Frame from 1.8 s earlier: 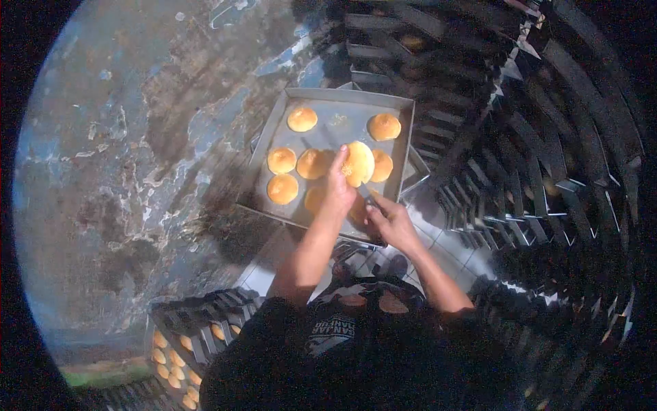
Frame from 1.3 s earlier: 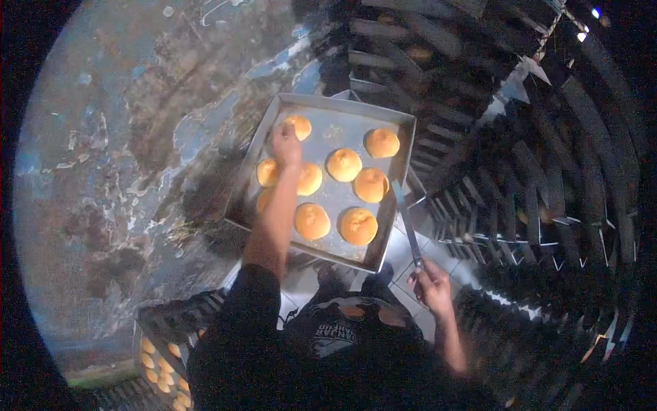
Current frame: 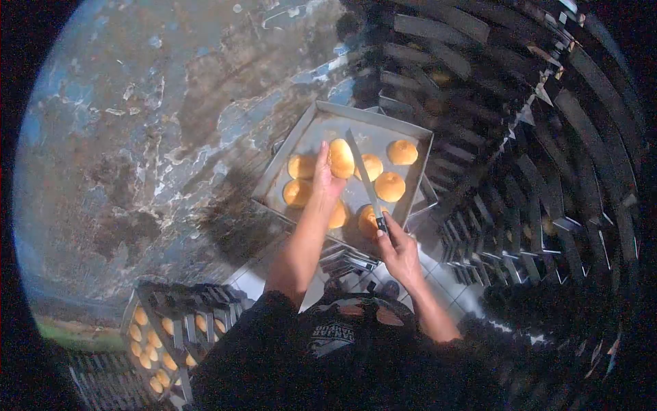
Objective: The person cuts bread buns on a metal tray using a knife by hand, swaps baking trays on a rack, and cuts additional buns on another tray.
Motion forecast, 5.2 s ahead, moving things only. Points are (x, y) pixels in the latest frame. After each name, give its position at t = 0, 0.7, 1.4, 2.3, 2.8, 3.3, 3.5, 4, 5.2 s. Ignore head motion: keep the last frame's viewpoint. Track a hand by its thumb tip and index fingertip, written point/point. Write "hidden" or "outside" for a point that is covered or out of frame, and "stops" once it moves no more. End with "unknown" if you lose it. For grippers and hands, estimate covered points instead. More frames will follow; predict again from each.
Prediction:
long knife with black handle: (368, 185) (382, 167) (379, 185) (377, 194) (370, 202) (369, 213) (391, 219) (403, 204) (237, 288)
metal baking tray of buns: (347, 175) (347, 175) (347, 175) (347, 175) (347, 175) (347, 175) (347, 175) (352, 178) (225, 313)
golden bread bun: (370, 167) (370, 167) (370, 167) (370, 167) (370, 167) (370, 167) (370, 167) (367, 167) (231, 312)
golden bread bun: (340, 158) (369, 176) (363, 179) (373, 178) (354, 167) (340, 144) (327, 135) (328, 134) (202, 284)
left hand: (320, 142)/(335, 142) (356, 156)/(365, 157) (358, 162)/(360, 158) (364, 161)/(368, 158) (339, 152)/(351, 152) (319, 130)/(333, 134) (298, 123)/(299, 128) (317, 216)/(319, 217) (216, 346)/(213, 342)
right hand: (382, 233)/(387, 211) (392, 216)/(396, 197) (393, 231)/(396, 210) (388, 223)/(391, 205) (382, 233)/(383, 216) (382, 247)/(382, 231) (402, 259)/(403, 245) (417, 247)/(413, 232) (261, 322)/(263, 317)

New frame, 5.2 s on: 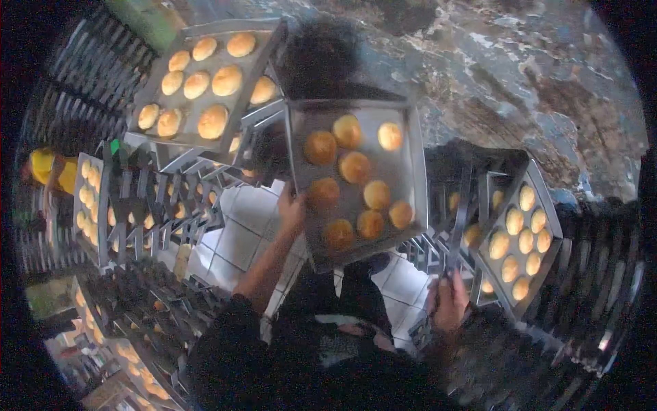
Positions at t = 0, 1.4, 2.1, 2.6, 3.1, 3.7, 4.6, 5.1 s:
long knife with black handle: (459, 226) (380, 231) (373, 230) hidden hidden (279, 238) (323, 201) (346, 225)
golden bread bun: (377, 194) (355, 195) hidden hidden hidden (358, 194) stops
golden bread bun: (390, 136) (374, 171) stops
left hand: (304, 189)/(300, 177) (322, 180)/(321, 176) (232, 238)/(234, 238) (165, 153)/(171, 149) (163, 149)/(164, 144) (138, 121)/(147, 118) (200, 199)/(208, 196) (223, 185)/(220, 184)
right hand: (443, 280)/(440, 273) (383, 247)/(385, 251) (382, 257)/(381, 259) (337, 216)/(342, 223) (266, 207)/(271, 206) (272, 255)/(273, 257) (315, 218)/(313, 227) (333, 247)/(332, 249)

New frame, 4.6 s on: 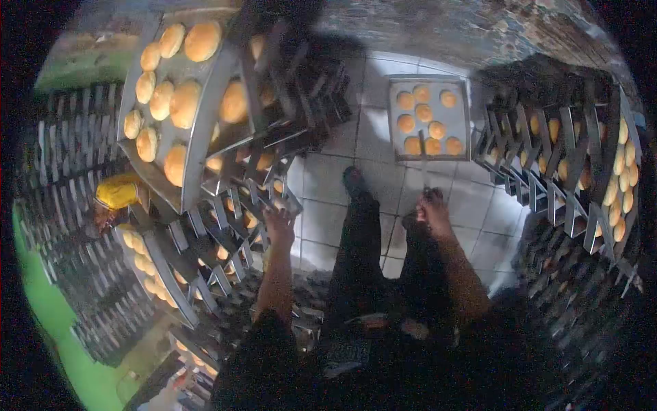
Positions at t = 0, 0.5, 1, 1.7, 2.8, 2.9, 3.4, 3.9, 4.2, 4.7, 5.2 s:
long knife with black handle: (424, 170) (456, 191) (449, 194) (440, 205) (538, 251) (557, 271) (617, 269) hidden hidden hidden hidden
metal baking tray of buns: (429, 118) (429, 118) (429, 118) (424, 123) (518, 152) stops
golden bread bun: (449, 99) (449, 99) (449, 99) (444, 98) (545, 153) (545, 153) hidden hidden hidden hidden hidden
golden bread bun: hidden hidden hidden hidden (609, 193) (609, 193) (609, 200) (638, 194) hidden hidden hidden
left hand: (267, 210)/(274, 202) (285, 176)/(280, 176) (298, 167)/(292, 167) (390, 134)/(382, 128) (532, 201)/(529, 189) (598, 210)/(594, 199) (617, 199)/(613, 179) unknown
right hand: (421, 195)/(421, 205) (450, 224)/(448, 225) (445, 225)/(441, 228) (436, 229)/(436, 227) (523, 291)/(519, 285) (542, 298)/(536, 295) (598, 291)/(596, 284) unknown

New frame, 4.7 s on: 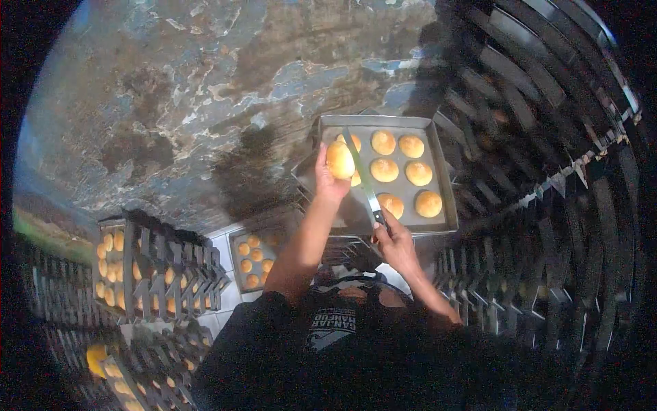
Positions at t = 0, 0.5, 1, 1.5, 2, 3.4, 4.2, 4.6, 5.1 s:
long knife with black handle: (364, 183) (384, 196) (383, 198) (373, 212) (361, 193) (403, 173) (391, 164) (393, 162) (389, 192)
golden bread bun: (340, 159) (364, 177) (369, 185) (354, 183) (365, 194) (350, 209) stops
golden bread bun: (354, 177) (354, 177) (354, 177) (354, 177) (354, 177) (364, 176) (375, 163) (383, 172) (369, 165)
left hand: (322, 143)/(339, 142) (346, 153)/(359, 155) (362, 165)/(367, 165) (354, 162)/(356, 162) (351, 166)/(360, 169) (370, 175)/(364, 162) (363, 139)/(372, 142) (379, 152)/(383, 151) (375, 150)/(375, 146)
right hand: (376, 226)/(380, 208) (390, 225)/(394, 206) (389, 224)/(391, 206) (384, 238)/(383, 225) (371, 232)/(373, 218) (404, 213)/(398, 212) (395, 208)/(395, 199) (401, 208)/(399, 197) (399, 219)/(395, 211)

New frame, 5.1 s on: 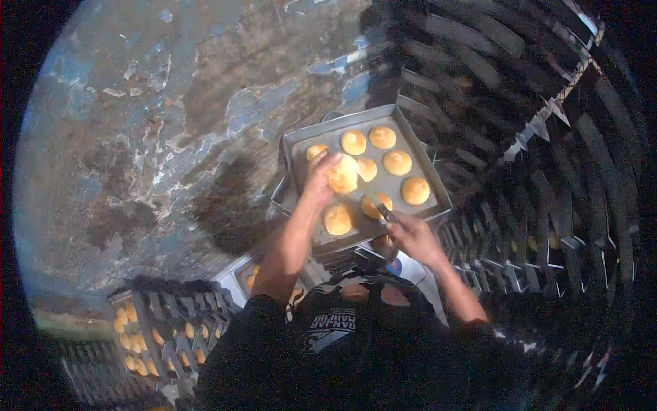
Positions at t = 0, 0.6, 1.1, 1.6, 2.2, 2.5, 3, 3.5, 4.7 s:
long knife with black handle: (371, 196) (364, 196) (356, 212) (377, 190) (355, 171) (358, 179) (354, 165) (364, 176) (341, 176)
golden bread bun: (343, 174) (352, 178) (328, 176) (327, 190) stops
golden bread bun: (316, 153) (316, 153) (316, 153) (321, 154) (324, 152) (324, 152) (334, 154) (344, 167) (336, 163)
left hand: (344, 159)/(343, 153) (344, 160)/(345, 158) (323, 160)/(326, 159) (328, 152)/(311, 152) (305, 140)/(321, 139) (303, 138)/(318, 138) (320, 139)/(332, 141) (337, 149)/(338, 147) (326, 143)/(325, 145)
right hand: (388, 221)/(382, 213) (373, 216)/(370, 210) (379, 238)/(376, 237) (404, 233)/(400, 233) (369, 204)/(366, 200) (372, 215)/(372, 202) (374, 203)/(374, 196) (380, 204)/(377, 197) (356, 200)/(354, 197)

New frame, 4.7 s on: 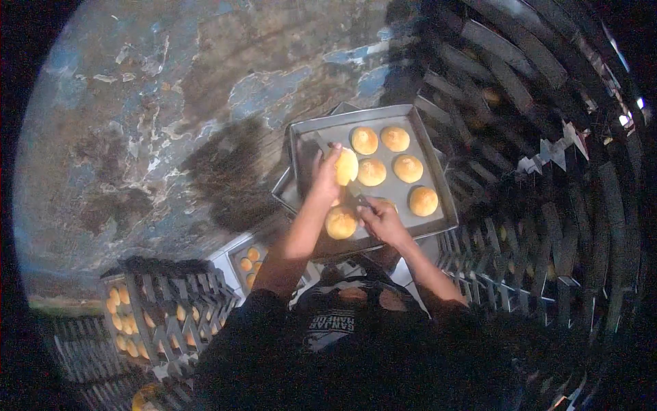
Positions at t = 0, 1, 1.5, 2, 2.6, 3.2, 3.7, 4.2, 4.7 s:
long knife with black handle: (349, 183) (418, 204) (396, 212) (405, 220) (405, 221) (407, 214) (407, 220) (404, 207) (401, 232)
golden bread bun: (345, 166) (322, 161) stops
golden bread bun: (384, 208) (380, 230) (374, 181) (379, 173) (381, 176) (383, 175) (393, 189) (400, 196) (387, 192)
left hand: (337, 145)/(335, 145) (389, 234)/(383, 217) (361, 167)/(372, 165) (359, 154)/(374, 154) (364, 157)/(376, 157) (374, 157)/(382, 157) (387, 171)/(392, 171) (393, 176)/(395, 174) (377, 173)/(383, 173)
right hand: (363, 212)/(360, 207) (424, 250)/(418, 249) (404, 242)/(399, 233) (406, 254)/(408, 242) (407, 256)/(408, 245) (414, 246)/(413, 236) (411, 249)/(408, 241) (408, 243)/(407, 236) (415, 270)/(411, 268)

